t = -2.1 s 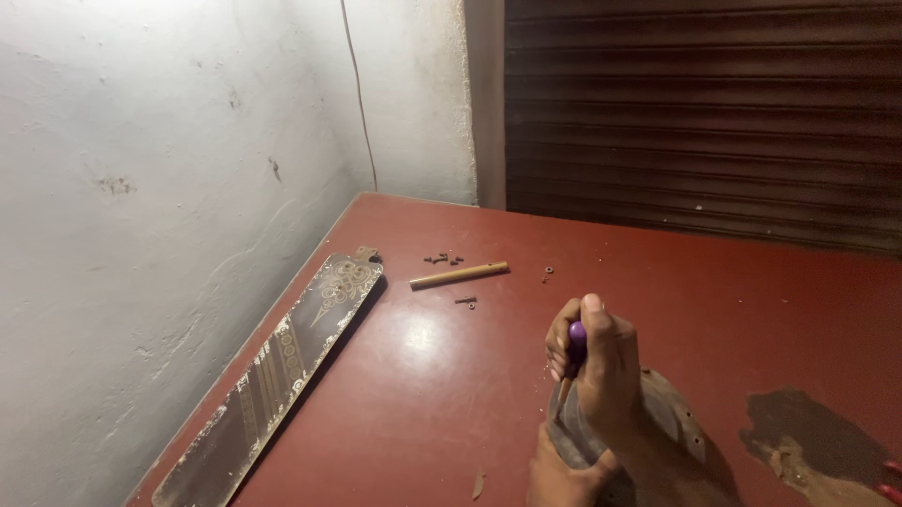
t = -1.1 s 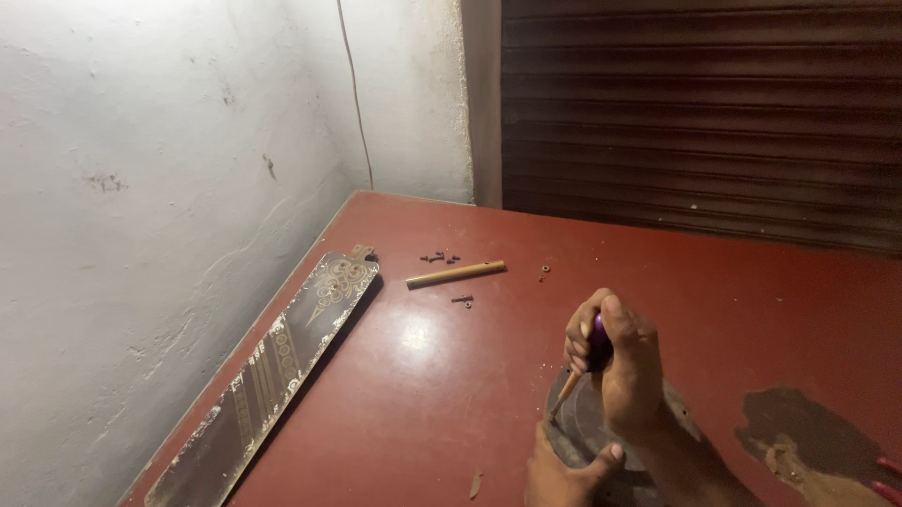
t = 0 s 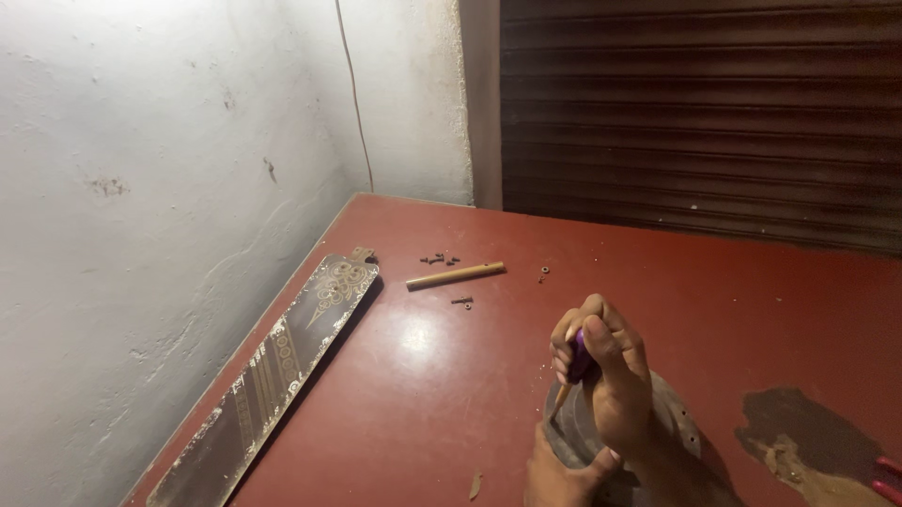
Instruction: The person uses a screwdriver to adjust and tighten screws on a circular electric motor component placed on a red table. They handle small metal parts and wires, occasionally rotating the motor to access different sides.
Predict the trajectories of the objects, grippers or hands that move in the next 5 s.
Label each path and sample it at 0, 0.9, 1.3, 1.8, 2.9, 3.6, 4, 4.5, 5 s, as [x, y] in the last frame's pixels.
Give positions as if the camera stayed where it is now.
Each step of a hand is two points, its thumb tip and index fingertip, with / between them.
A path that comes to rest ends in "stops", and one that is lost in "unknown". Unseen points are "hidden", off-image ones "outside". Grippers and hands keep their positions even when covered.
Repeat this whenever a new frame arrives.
right hand: [595, 322]/[578, 343] [607, 323]/[586, 340] [612, 315]/[582, 346] [610, 332]/[589, 360] [606, 327]/[585, 353] [601, 317]/[580, 363] [595, 325]/[587, 352] [596, 315]/[570, 363] [590, 331]/[589, 358]

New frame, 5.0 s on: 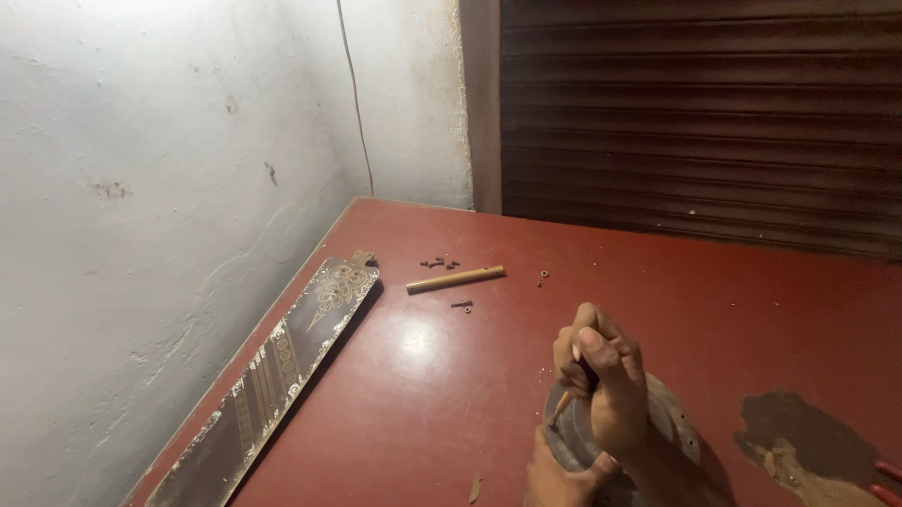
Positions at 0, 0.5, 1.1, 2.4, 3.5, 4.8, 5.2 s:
right hand: [589, 332]/[588, 360] [599, 321]/[568, 358] [586, 334]/[579, 350] [591, 320]/[566, 351] [599, 317]/[575, 364] [588, 329]/[578, 345] [596, 314]/[568, 349]

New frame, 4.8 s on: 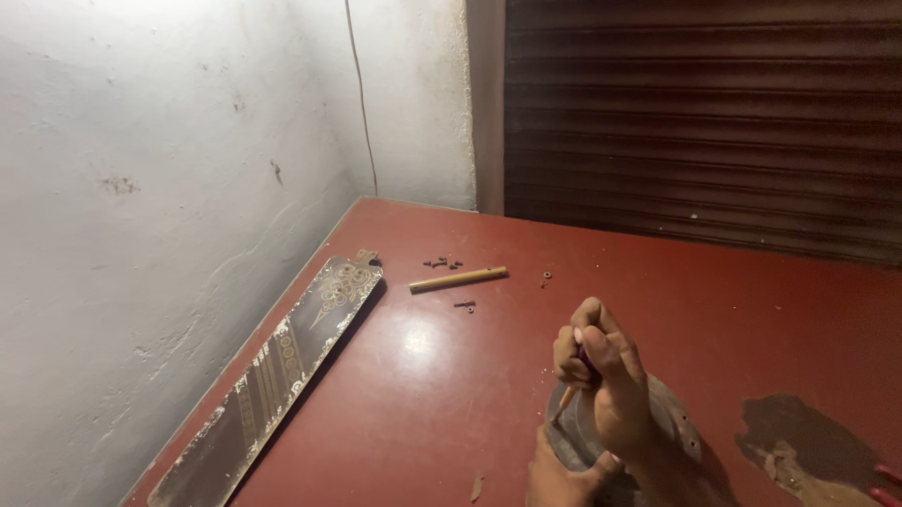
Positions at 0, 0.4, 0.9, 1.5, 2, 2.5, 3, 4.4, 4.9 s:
right hand: [595, 331]/[585, 346] [604, 316]/[575, 351] [620, 312]/[586, 344] [599, 316]/[572, 345] [599, 313]/[572, 346] [596, 323]/[571, 345] [610, 319]/[582, 358] [628, 314]/[590, 347] [627, 312]/[596, 335]

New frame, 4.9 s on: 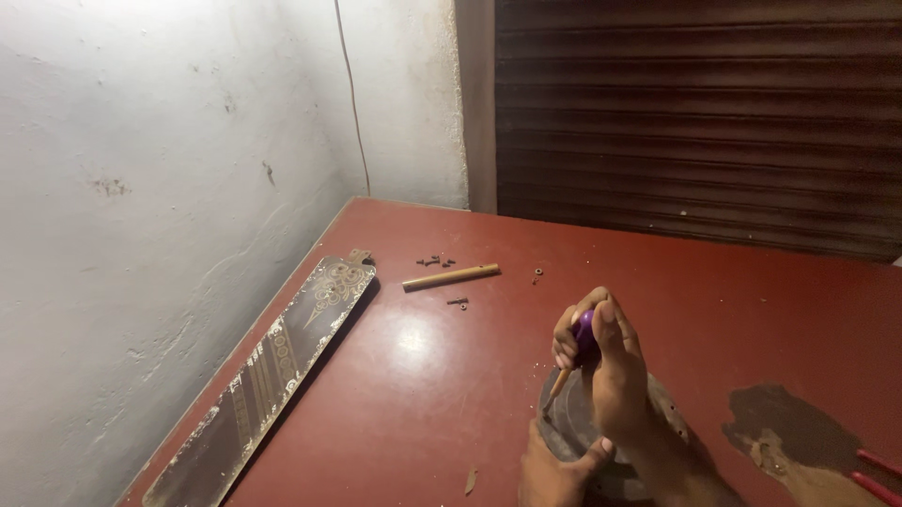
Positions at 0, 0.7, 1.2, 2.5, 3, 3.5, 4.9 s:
purple-handled screwdriver: [574, 359] [584, 352] [727, 380] [715, 449] [746, 487] stops
left hand: [610, 444]/[554, 415] [603, 441]/[557, 407] [606, 441]/[555, 413] [584, 443]/[540, 421] [565, 472]/[519, 401] [572, 480]/[529, 409] [572, 483]/[533, 423]
right hand: [608, 304]/[579, 328] [643, 298]/[586, 326] [738, 365]/[701, 349] [697, 440]/[700, 418] [562, 427]/[570, 410] [539, 427]/[555, 410] [552, 414]/[557, 402]

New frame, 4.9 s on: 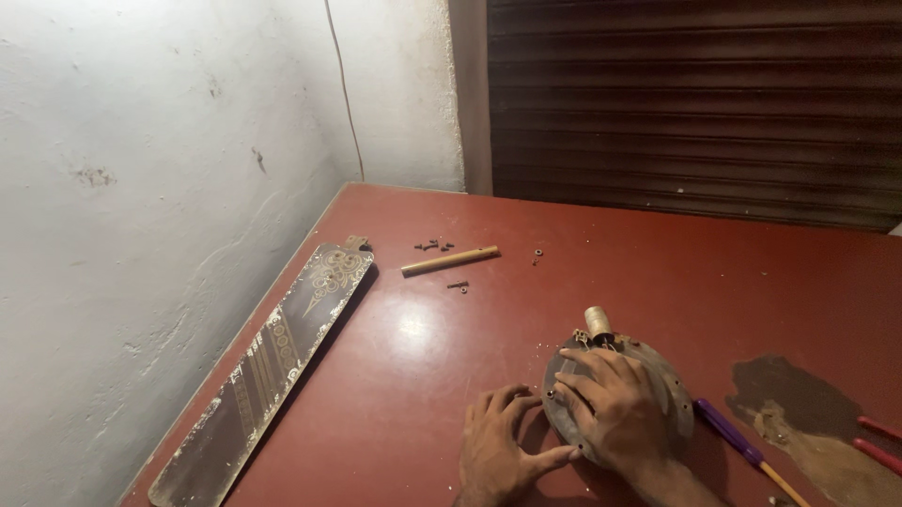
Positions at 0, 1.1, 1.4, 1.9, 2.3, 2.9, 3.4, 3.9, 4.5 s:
small dark screw: [555, 384] [553, 414] [551, 415] [527, 419] [494, 419] [494, 407] [500, 403] [516, 410] [491, 409]
small metal washer: [550, 393] [550, 393] [550, 393] [550, 393] [550, 393] [550, 405] [546, 402] [517, 402] [494, 397]
left hand: [580, 457]/[538, 400] [448, 390]/[547, 327] [441, 390]/[538, 325] [429, 399]/[518, 338] [406, 401]/[487, 348] [411, 391]/[490, 339] [416, 385]/[490, 332] [434, 385]/[516, 332] [412, 382]/[489, 327]
right hand: [557, 391]/[562, 379] [560, 410]/[567, 398] [588, 395]/[579, 387] [606, 381]/[608, 370] [561, 403]/[564, 390] [552, 415]/[557, 392] [543, 411]/[549, 400] [517, 407]/[523, 392] [506, 418]/[497, 391]

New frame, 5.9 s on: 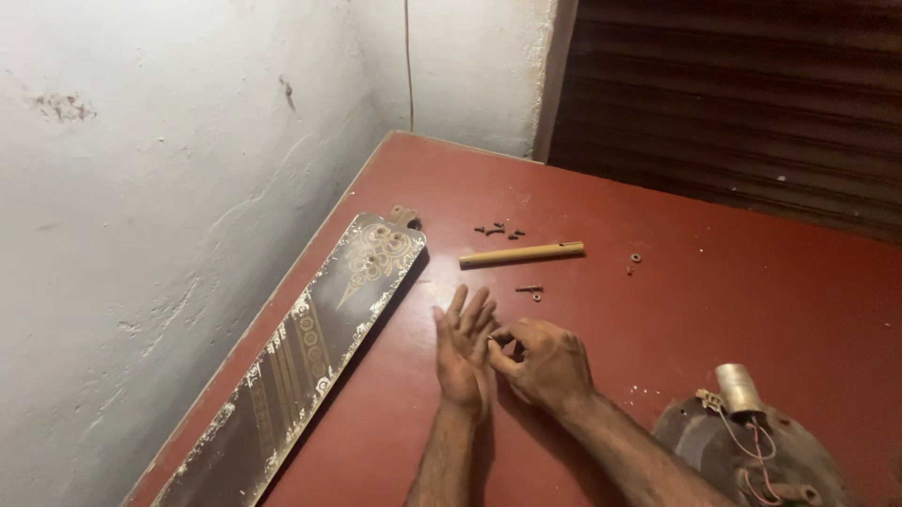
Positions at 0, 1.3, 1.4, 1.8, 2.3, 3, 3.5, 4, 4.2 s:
left hand: [430, 311]/[464, 283] [471, 323]/[466, 322] [472, 326]/[467, 325] [474, 327]/[468, 326] [504, 341]/[488, 323] [719, 486]/[670, 418] [737, 494]/[694, 433] [740, 493]/[703, 431] [739, 494]/[703, 432]
right hand: [492, 348]/[499, 338] [487, 331]/[491, 321] [488, 331]/[493, 319] [491, 343]/[507, 309] [560, 457]/[570, 399] outside/[830, 450] outside/[787, 428] outside/[767, 420] outside/[762, 420]

